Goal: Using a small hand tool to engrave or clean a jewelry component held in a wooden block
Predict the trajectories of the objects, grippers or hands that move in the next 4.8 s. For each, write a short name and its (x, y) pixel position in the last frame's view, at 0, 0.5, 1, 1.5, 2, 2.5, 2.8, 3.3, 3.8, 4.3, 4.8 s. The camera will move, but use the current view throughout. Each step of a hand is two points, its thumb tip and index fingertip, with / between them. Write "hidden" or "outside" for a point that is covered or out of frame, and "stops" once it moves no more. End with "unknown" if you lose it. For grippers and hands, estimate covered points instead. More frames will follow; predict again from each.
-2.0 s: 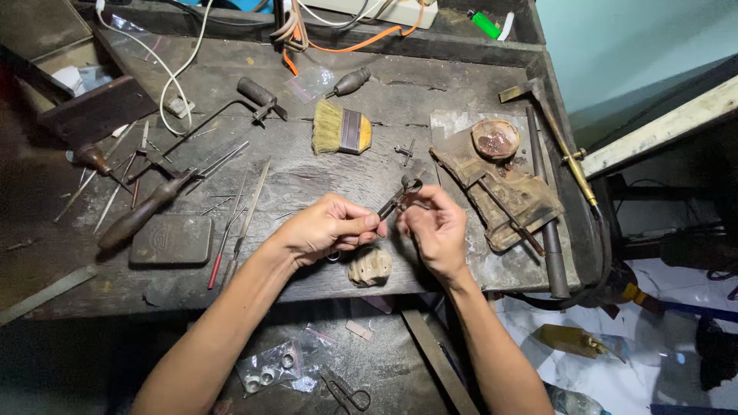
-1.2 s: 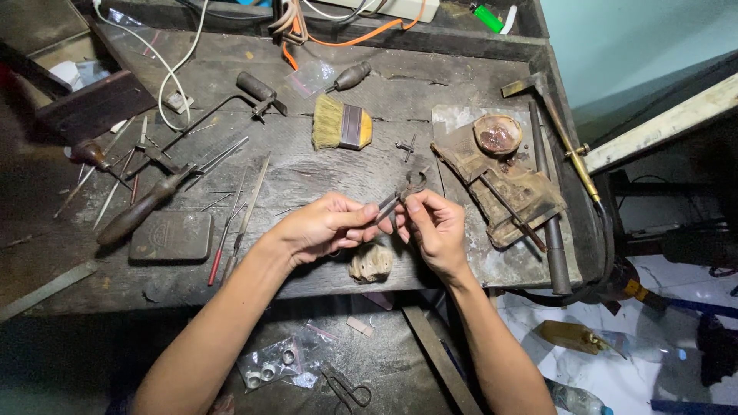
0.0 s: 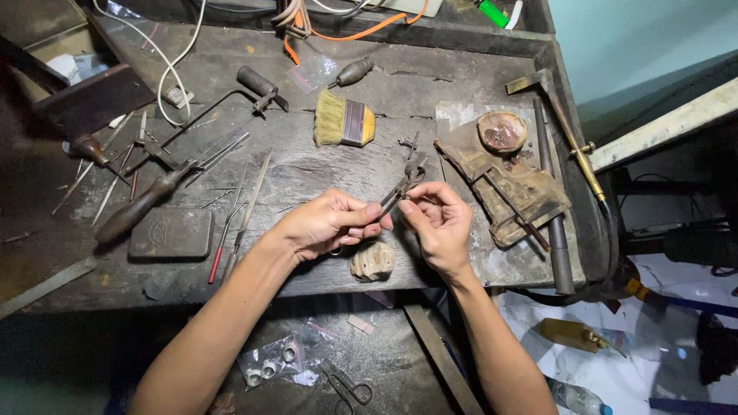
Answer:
metal spring dividers: (400, 189) (401, 192) (411, 197) (416, 202) (431, 218) (422, 220) (422, 221) (422, 222) stops
silver ring: (336, 250) (336, 250) (336, 250) (362, 231) (377, 228) (377, 229) (378, 232) (379, 234) stops
left hand: (380, 207)/(385, 229) (381, 208)/(387, 230) (381, 204)/(385, 228) (361, 235)/(366, 221) (375, 243)/(379, 219) (376, 239)/(379, 219) (377, 237)/(380, 224) (378, 237)/(383, 224) (379, 242)/(383, 228) stops
right hand: (405, 203)/(411, 195) (404, 207)/(412, 201) (401, 206)/(401, 199) (401, 210)/(409, 202) (411, 222)/(419, 214) (402, 223)/(409, 217) (401, 225)/(408, 219) (404, 228)/(411, 220) (407, 228)/(415, 222) (406, 230)/(414, 224) (401, 232)/(411, 227)

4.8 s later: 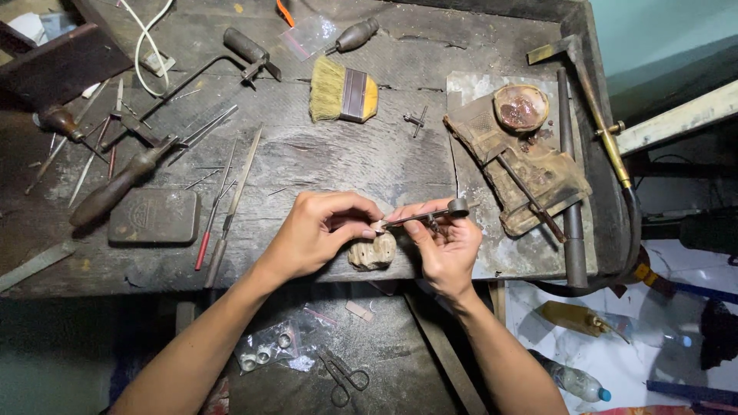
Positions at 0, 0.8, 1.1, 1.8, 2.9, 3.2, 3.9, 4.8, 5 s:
metal spring dividers: (429, 214) (427, 217) (426, 212) (423, 209) (399, 229) (393, 223) stops
silver ring: (378, 227) (379, 223) (378, 220) (380, 221) (354, 204) stops
left hand: (379, 231)/(380, 220) (375, 225)/(378, 214) (375, 226)/(380, 213) (377, 225)/(383, 211) (373, 252)/(388, 248) (374, 245)/(386, 244) stops
right hand: (403, 219)/(415, 214) (400, 219)/(412, 218) (401, 216)/(410, 212) (404, 212)/(411, 205) (387, 243)/(389, 230) (402, 231)/(399, 231) (406, 221)/(401, 230) (402, 222)/(401, 228) (401, 224)/(401, 227)

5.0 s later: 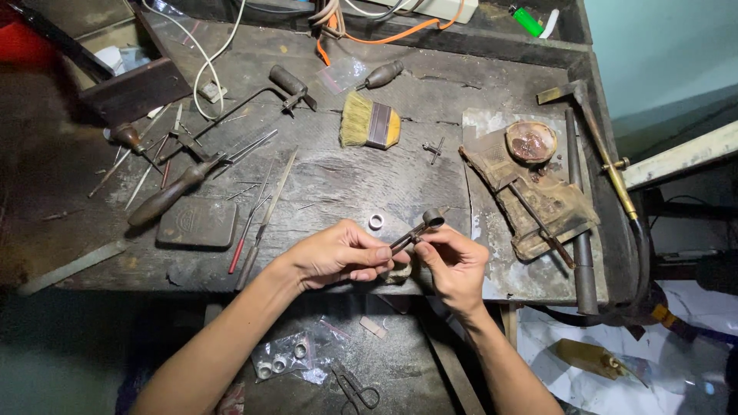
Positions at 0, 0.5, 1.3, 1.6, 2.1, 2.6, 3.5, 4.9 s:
metal spring dividers: (412, 235) (411, 238) (413, 235) (414, 234) (415, 232) (447, 225) stops
silver ring: (376, 221) (376, 221) (376, 221) (376, 221) (376, 221) (385, 228) (401, 239) (400, 238)
left hand: (393, 254)/(403, 261) (392, 260)/(402, 265) (396, 243)/(392, 270) (397, 244)/(389, 272) (400, 238)/(393, 270) (383, 232)/(394, 222) (404, 244)/(407, 228) (401, 245)/(402, 228)
right hand: (418, 242)/(418, 244) (415, 248)/(422, 240) (414, 247)/(423, 242) (414, 242)/(418, 243) (410, 243)/(416, 242) (421, 231)/(430, 223) (425, 236)/(430, 236) (419, 235)/(423, 232)

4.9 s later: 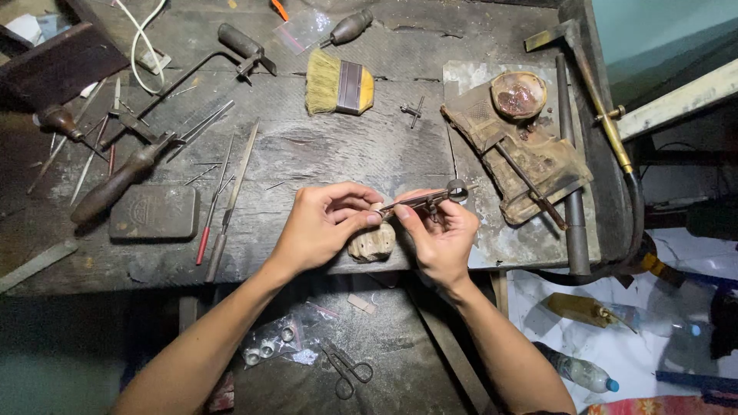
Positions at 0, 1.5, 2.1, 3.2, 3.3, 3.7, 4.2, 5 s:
right hand: (398, 206)/(402, 203) (395, 210)/(401, 205) (396, 207)/(401, 206) (396, 207)/(402, 205) (396, 205)/(401, 205) (414, 199)/(418, 194) (423, 199)/(419, 195) (409, 204)/(406, 208)

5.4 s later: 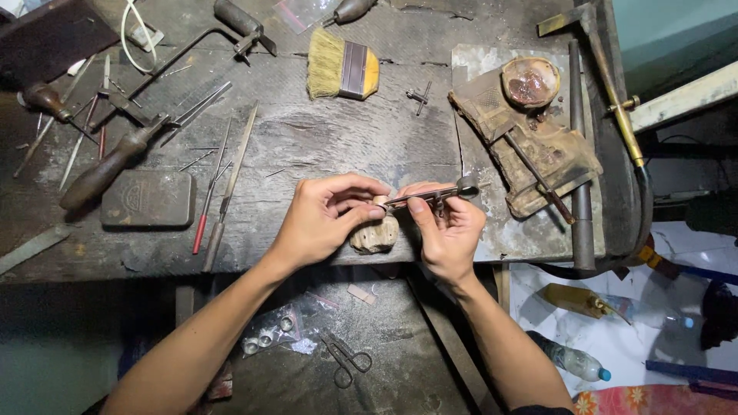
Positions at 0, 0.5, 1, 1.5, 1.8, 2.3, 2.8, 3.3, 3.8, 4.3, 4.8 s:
metal spring dividers: (432, 195) (432, 197) (431, 198) (431, 198) (432, 198) (428, 199) (430, 197) (430, 196) (434, 190) (413, 173) (416, 165)
right hand: (410, 197)/(408, 198) (407, 198)/(405, 200) (410, 199)/(408, 202) (409, 199)/(407, 202) (407, 200)/(407, 201) (405, 200)/(404, 201) (409, 199)/(407, 198) (410, 200)/(408, 198) (413, 193)/(412, 190) (417, 190)/(422, 166) (456, 240)/(454, 225)

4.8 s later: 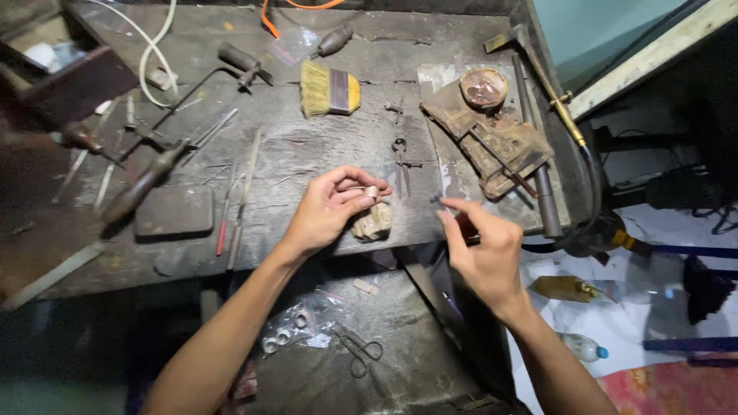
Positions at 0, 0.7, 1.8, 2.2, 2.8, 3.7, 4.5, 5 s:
jeweler's saw with wooden handle: (159, 141) (153, 134) (345, 323) (407, 282) (389, 270) (374, 270) (367, 264) (366, 265)
left hand: (374, 200)/(373, 182) (377, 206)/(378, 189) (376, 205)/(373, 194) (371, 206)/(370, 194) (368, 205)/(368, 199) (366, 204)/(367, 202) (354, 204)/(373, 191) (364, 203)/(373, 190)
right hand: (442, 213)/(438, 199) (107, 173)/(125, 181) (371, 360)/(385, 305) (389, 307)/(402, 269) (391, 279)/(393, 256) (383, 276)/(385, 251) stops

